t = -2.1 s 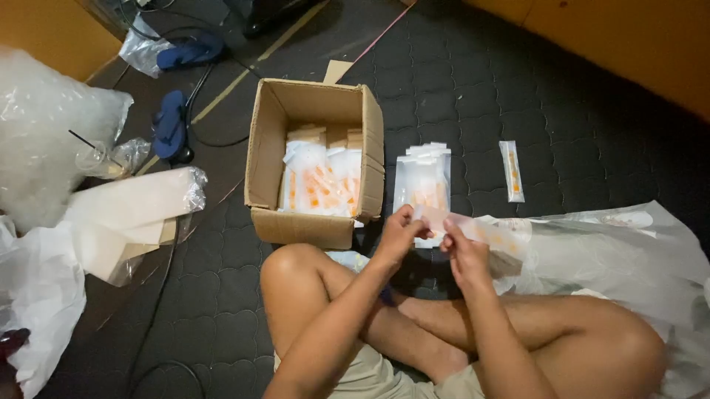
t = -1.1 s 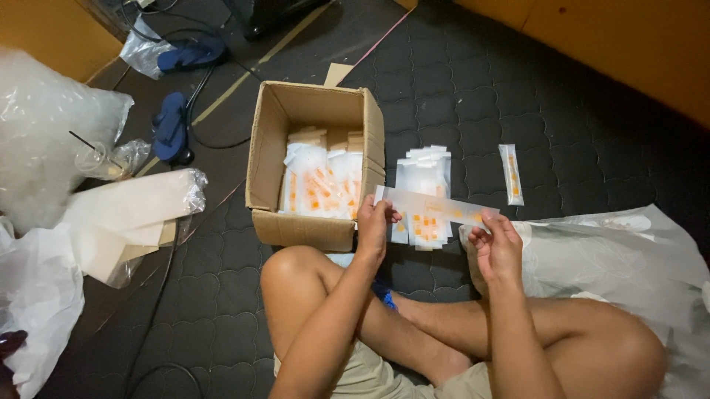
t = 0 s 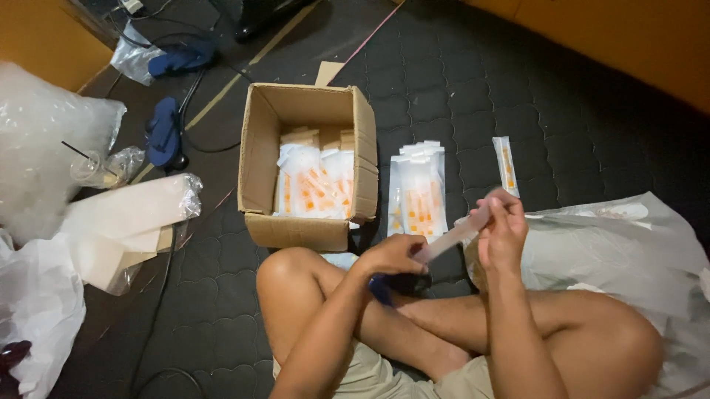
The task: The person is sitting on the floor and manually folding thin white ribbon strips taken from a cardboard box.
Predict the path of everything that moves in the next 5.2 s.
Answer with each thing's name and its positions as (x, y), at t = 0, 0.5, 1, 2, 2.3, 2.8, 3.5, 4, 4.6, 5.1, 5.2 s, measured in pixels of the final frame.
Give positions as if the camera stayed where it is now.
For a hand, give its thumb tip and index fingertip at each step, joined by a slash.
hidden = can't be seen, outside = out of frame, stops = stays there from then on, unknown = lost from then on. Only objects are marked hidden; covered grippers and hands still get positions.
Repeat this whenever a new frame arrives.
translucent white strip with orange print: (458, 233) (429, 237) (414, 219) (413, 219) (417, 219) (450, 224) (421, 206) (420, 206) (424, 199) (429, 202) (430, 203)
left hand: (424, 271)/(425, 256) (424, 201)/(423, 201) (409, 168)/(408, 169) (406, 169)/(406, 168) (405, 177)/(403, 178) (425, 216)/(436, 199) (421, 167)/(419, 166) (419, 169)/(417, 169) (423, 168)/(420, 168) (428, 174)/(418, 147) (436, 174)/(432, 148)
right hand: (495, 198)/(501, 194) (430, 219)/(440, 202) (414, 248)/(413, 239) (416, 254)/(411, 245) (421, 249)/(425, 248) (482, 212)/(449, 210) (425, 245)/(415, 245) (423, 245)/(413, 248) (417, 238)/(417, 231) (420, 243)/(423, 233) (424, 243)/(427, 231)

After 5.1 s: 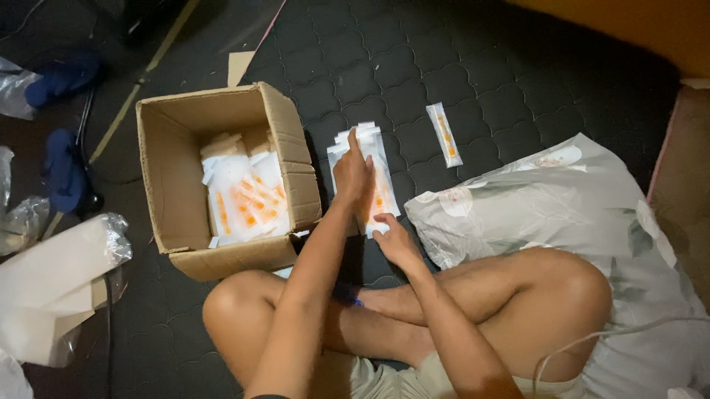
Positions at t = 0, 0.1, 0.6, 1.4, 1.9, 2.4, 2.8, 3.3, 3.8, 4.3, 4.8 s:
translucent white strip with orange print: hidden hidden hidden (247, 200) (329, 196) (381, 203) (361, 195) (366, 196) (364, 195) (386, 197) (392, 209)
left hand: (368, 159)/(351, 133) (375, 158)/(364, 132) (227, 158)/(230, 150) (210, 176)/(223, 160) (295, 199)/(290, 189) (334, 191)/(332, 187) (304, 192)/(305, 188) (312, 196)/(314, 192) (309, 198)/(313, 187) (339, 220)/(339, 214) (373, 207)/(375, 193)
right hand: (375, 232)/(377, 219) (379, 231)/(380, 218) (255, 215)/(253, 208) (247, 187)/(248, 184) (339, 198)/(341, 192) (368, 199)/(365, 188) (413, 195)/(410, 189) (422, 191)/(418, 182) (419, 192)/(414, 182) (434, 171)/(431, 165) (400, 184)/(400, 174)

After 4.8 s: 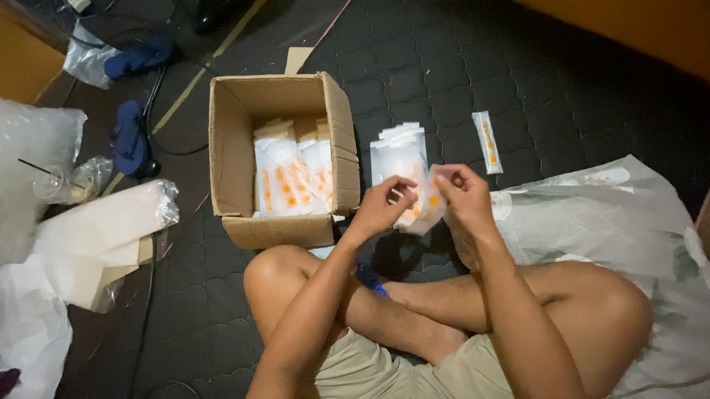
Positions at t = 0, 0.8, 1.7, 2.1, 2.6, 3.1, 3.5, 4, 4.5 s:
translucent white strip with orange print: (428, 204) (407, 209) (395, 205) (392, 202) (428, 193) (446, 209) (429, 191) (427, 192) (432, 190)
left hand: (411, 198)/(414, 186) (403, 157)/(403, 156) (387, 155)/(388, 152) (381, 152)/(382, 150) (360, 179)/(360, 176) (397, 207)/(396, 205) (368, 196)/(368, 194) (367, 194)/(366, 193) (385, 212)/(384, 210)
right hand: (439, 181)/(440, 171) (410, 215)/(414, 202) (401, 247)/(401, 238) (401, 243)/(402, 235) (461, 198)/(464, 198) (411, 204)/(415, 207) (457, 193)/(462, 194) (461, 190)/(467, 192) (461, 181)/(466, 179)

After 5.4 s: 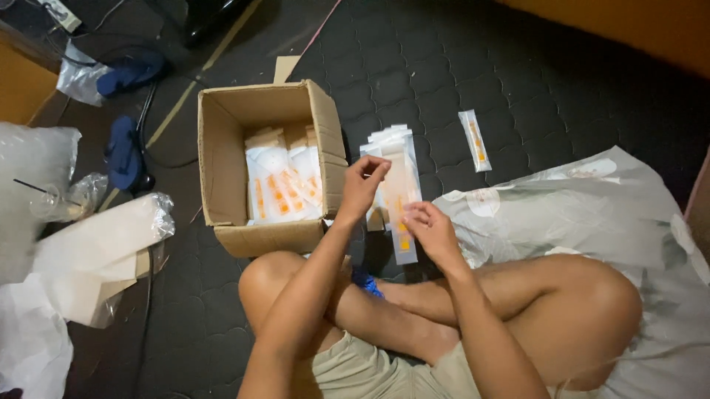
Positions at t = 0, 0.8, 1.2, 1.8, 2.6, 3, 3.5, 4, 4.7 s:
translucent white strip with orange print: (398, 207) (394, 202) (392, 202) (390, 199) (399, 205) (397, 209) (396, 210) (401, 206) (437, 201)
left hand: (390, 165)/(390, 163) (384, 159)/(384, 157) (384, 161)/(384, 158) (381, 161)/(378, 154) (395, 165)/(396, 166) (386, 158)/(388, 159) (387, 164)/(387, 161) (377, 160)/(378, 159) (371, 202)/(371, 200)
right hand: (404, 220)/(407, 208) (403, 251)/(405, 238) (402, 251)/(402, 238) (399, 252)/(398, 244) (397, 185)/(395, 180) (402, 225)/(401, 222) (404, 246)/(401, 243) (414, 242)/(418, 235) (380, 199)/(388, 195)

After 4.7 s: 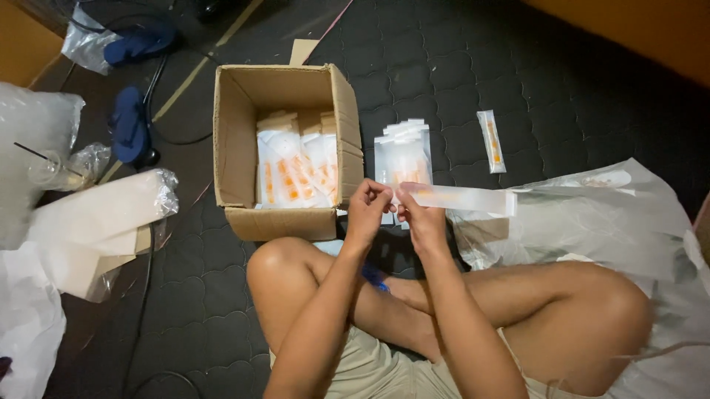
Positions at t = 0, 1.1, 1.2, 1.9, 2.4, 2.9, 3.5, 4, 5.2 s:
translucent white strip with orange print: (456, 198) (441, 181) (442, 180) (440, 192) (413, 207) (408, 204) (408, 205) (409, 204) (418, 189)
left hand: (389, 193)/(389, 192) (380, 184)/(380, 183) (381, 184)/(381, 182) (403, 207)/(411, 190) (407, 164)/(406, 165) (401, 165)/(401, 166) (402, 167)/(402, 167) (400, 165)/(400, 165) (373, 192)/(373, 194)
right hand: (398, 191)/(405, 188) (472, 183)/(478, 186) (472, 183)/(478, 185) (451, 169)/(458, 165) (408, 200)/(412, 193) (412, 249)/(414, 242) (409, 251)/(412, 244) (410, 248)/(415, 243) (464, 186)/(471, 190)

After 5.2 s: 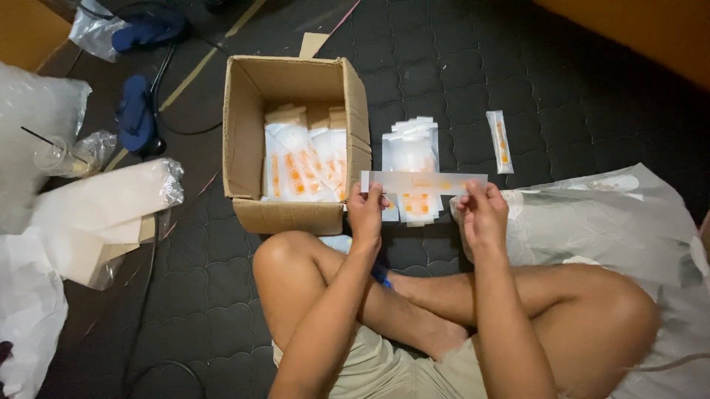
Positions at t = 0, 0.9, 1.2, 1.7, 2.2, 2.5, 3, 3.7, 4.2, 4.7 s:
translucent white strip with orange print: (424, 184) (426, 185) (427, 187) (444, 221) (424, 213) (418, 205) (412, 205) (410, 205) (408, 206) (426, 183)
left hand: (379, 186)/(379, 187) (381, 186)/(381, 188) (382, 189)/(381, 192) (418, 248)/(430, 234) (418, 170)/(415, 172) (409, 153)/(408, 154) (405, 154)/(404, 155) (404, 153)/(403, 154) (404, 157)/(403, 158) (399, 149)/(412, 152)
right hand: (469, 182)/(475, 185) (472, 186)/(478, 188) (473, 186)/(479, 187) (454, 184)/(458, 180) (424, 205)/(427, 196) (421, 233)/(426, 223) (419, 244)/(421, 235) (418, 244)/(420, 235) (413, 243)/(416, 240) (447, 164)/(432, 166)

